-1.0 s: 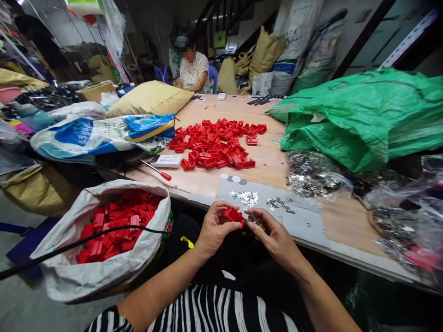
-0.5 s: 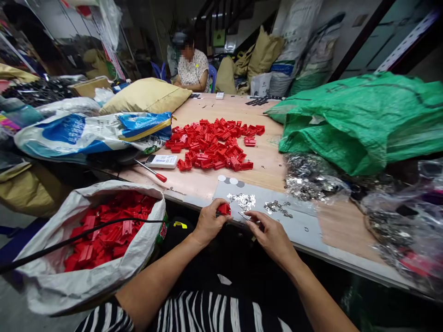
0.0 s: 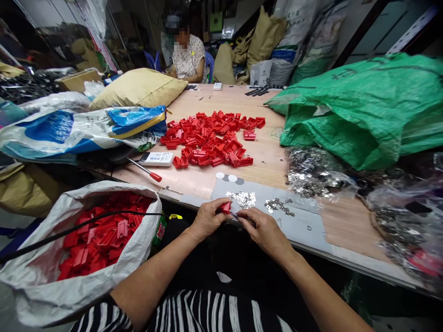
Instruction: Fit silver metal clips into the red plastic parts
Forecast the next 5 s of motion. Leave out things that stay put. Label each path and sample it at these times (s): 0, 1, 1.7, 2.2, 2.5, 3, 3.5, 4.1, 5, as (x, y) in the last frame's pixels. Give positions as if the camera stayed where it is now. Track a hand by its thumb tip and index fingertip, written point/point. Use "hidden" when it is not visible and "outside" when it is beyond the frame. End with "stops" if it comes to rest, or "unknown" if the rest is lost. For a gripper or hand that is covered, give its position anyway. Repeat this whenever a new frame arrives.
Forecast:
red plastic part: (225, 207) (226, 209) (214, 221) (219, 233) (224, 237) (221, 235) (216, 233) (188, 221) hidden
small yellow-handled screwdriver: (239, 217) (235, 216) (235, 227) hidden hidden hidden hidden hidden hidden
left hand: (231, 216)/(232, 201) (232, 216)/(232, 203) (215, 214)/(212, 216) (211, 217)/(219, 222) (216, 224)/(222, 226) (214, 222)/(222, 223) (211, 221)/(218, 222) (175, 214)/(190, 215) (197, 229)/(207, 228)
right hand: (242, 218)/(236, 216) (239, 217)/(235, 217) (235, 230)/(229, 214) (229, 245)/(221, 223) (236, 238)/(225, 228) (234, 239)/(222, 226) (228, 237)/(219, 227) (189, 230)/(189, 220) (206, 182)/(204, 170)

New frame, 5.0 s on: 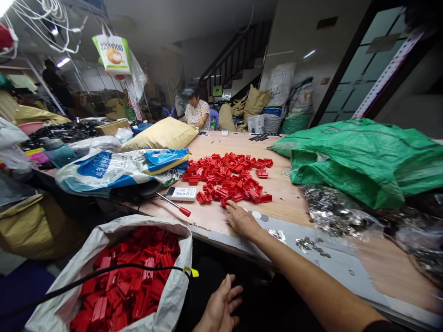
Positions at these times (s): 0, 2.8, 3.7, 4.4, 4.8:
red plastic part: hidden (254, 223) (255, 233) (260, 235) (264, 238)
left hand: (224, 276)/(234, 276) (249, 217)/(248, 209) (256, 236)/(250, 222) (266, 240)/(254, 229) (268, 246)/(260, 230)
right hand: (230, 219)/(226, 207) (300, 329)/(288, 309) (335, 260)/(331, 257) (338, 259)/(336, 258) (311, 250)/(310, 249)

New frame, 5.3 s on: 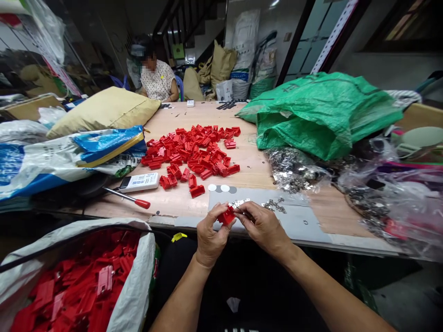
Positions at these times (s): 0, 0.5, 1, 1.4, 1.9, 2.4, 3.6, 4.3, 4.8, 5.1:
red plastic part: (227, 217) (228, 217) (229, 219) (229, 217) (237, 228) (244, 236) (215, 209) stops
small yellow-handled screwdriver: hidden hidden hidden (248, 211) (253, 219) (260, 227) hidden hidden hidden (246, 204)
left hand: (231, 222)/(228, 207) (232, 223)/(228, 208) (233, 225)/(230, 210) (233, 225)/(229, 210) (244, 235)/(240, 220) (248, 243)/(241, 224) (215, 213)/(207, 194) (216, 212)/(209, 195) (217, 213)/(208, 195) (218, 214)/(213, 198)
right hand: (238, 212)/(238, 214) (238, 214)/(239, 216) (240, 215)/(236, 218) (240, 212)/(241, 211) (242, 222)/(246, 220) (254, 231)/(250, 227) (243, 210)/(244, 210) (239, 212)/(240, 212) (238, 210)/(240, 210) (233, 207)/(238, 205)

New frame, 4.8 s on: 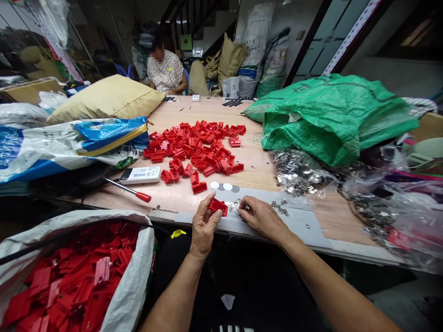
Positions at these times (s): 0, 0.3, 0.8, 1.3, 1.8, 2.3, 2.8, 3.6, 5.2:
red plastic part: (218, 207) (220, 208) (228, 212) (224, 211) (225, 212) (226, 215) (227, 217) (225, 217) (226, 233)
small yellow-handled screwdriver: hidden (250, 205) (243, 209) (250, 212) (236, 221) (244, 223) (252, 224) (239, 223) hidden
left hand: (219, 212)/(211, 192) (221, 212)/(217, 196) (231, 220)/(231, 204) (223, 215)/(220, 198) (227, 216)/(225, 199) (225, 219)/(221, 202) (227, 221)/(222, 205) (231, 224)/(232, 210) (219, 227)/(219, 228)
right hand: (241, 209)/(242, 210) (237, 207)/(241, 204) (234, 217)/(236, 212) (237, 217)/(241, 213) (238, 221)/(230, 220) (240, 227)/(232, 224) (235, 227)/(241, 223) (241, 225)/(236, 222) (241, 244)/(228, 222)

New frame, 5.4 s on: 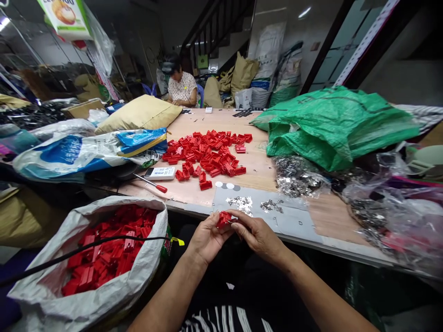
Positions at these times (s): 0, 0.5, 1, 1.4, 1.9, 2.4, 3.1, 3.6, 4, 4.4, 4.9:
red plastic part: (206, 185) (206, 185) (206, 185) (205, 187) (214, 216) (220, 220) (224, 221) (225, 222) stops
small yellow-handled screwdriver: hidden hidden hidden hidden hidden hidden (271, 215) (241, 223) (245, 220) stops
left hand: (219, 213)/(223, 214) (207, 209)/(213, 210) (190, 210)/(202, 210) (192, 210)/(202, 208) (218, 219)/(212, 210) (224, 223)/(218, 217) (230, 227)/(223, 217) (230, 228)/(227, 215) (229, 229)/(226, 214) (230, 229)/(228, 216) (228, 229)/(229, 216)
right hand: (233, 224)/(225, 213) (221, 219)/(220, 218) (181, 204)/(175, 193) (212, 191)/(207, 187) (226, 222)/(220, 221) (271, 210)/(270, 208) (258, 213)/(259, 212) (235, 223)/(234, 224) (239, 220)/(236, 219) (234, 223)/(237, 227) (234, 222)/(238, 226)

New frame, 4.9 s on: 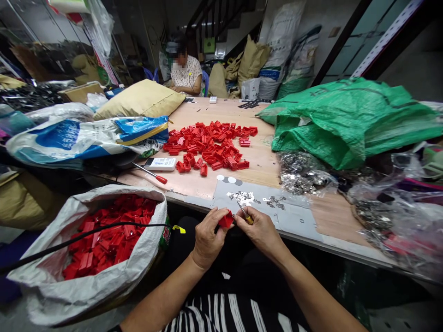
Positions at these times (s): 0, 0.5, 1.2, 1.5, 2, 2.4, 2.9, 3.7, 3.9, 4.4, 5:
red plastic part: (226, 220) (228, 222) (228, 221) (231, 226) (237, 236) (220, 216) (217, 213) (223, 216) (225, 216) (224, 205) (228, 205)
small yellow-handled screwdriver: (246, 216) (247, 218) (246, 215) (246, 219) (250, 230) (250, 205) (246, 211) (239, 223) (241, 223) (240, 210) (241, 214)
left hand: (229, 224)/(231, 211) (231, 225)/(233, 213) (233, 227)/(232, 214) (235, 231)/(235, 218) (241, 244)/(241, 229) (225, 222)/(221, 211) (224, 218)/(219, 207) (226, 217)/(225, 203) (228, 219)/(226, 203) (231, 212)/(226, 201) (232, 213)/(234, 200)
right hand: (235, 217)/(239, 222) (238, 220)/(242, 225) (234, 218)/(239, 218) (234, 222)/(239, 220) (242, 234)/(243, 231) (242, 207)/(243, 206) (238, 201)/(239, 201) (233, 224)/(232, 227) (233, 226)/(233, 223) (242, 213)/(234, 208) (243, 216)/(238, 213)

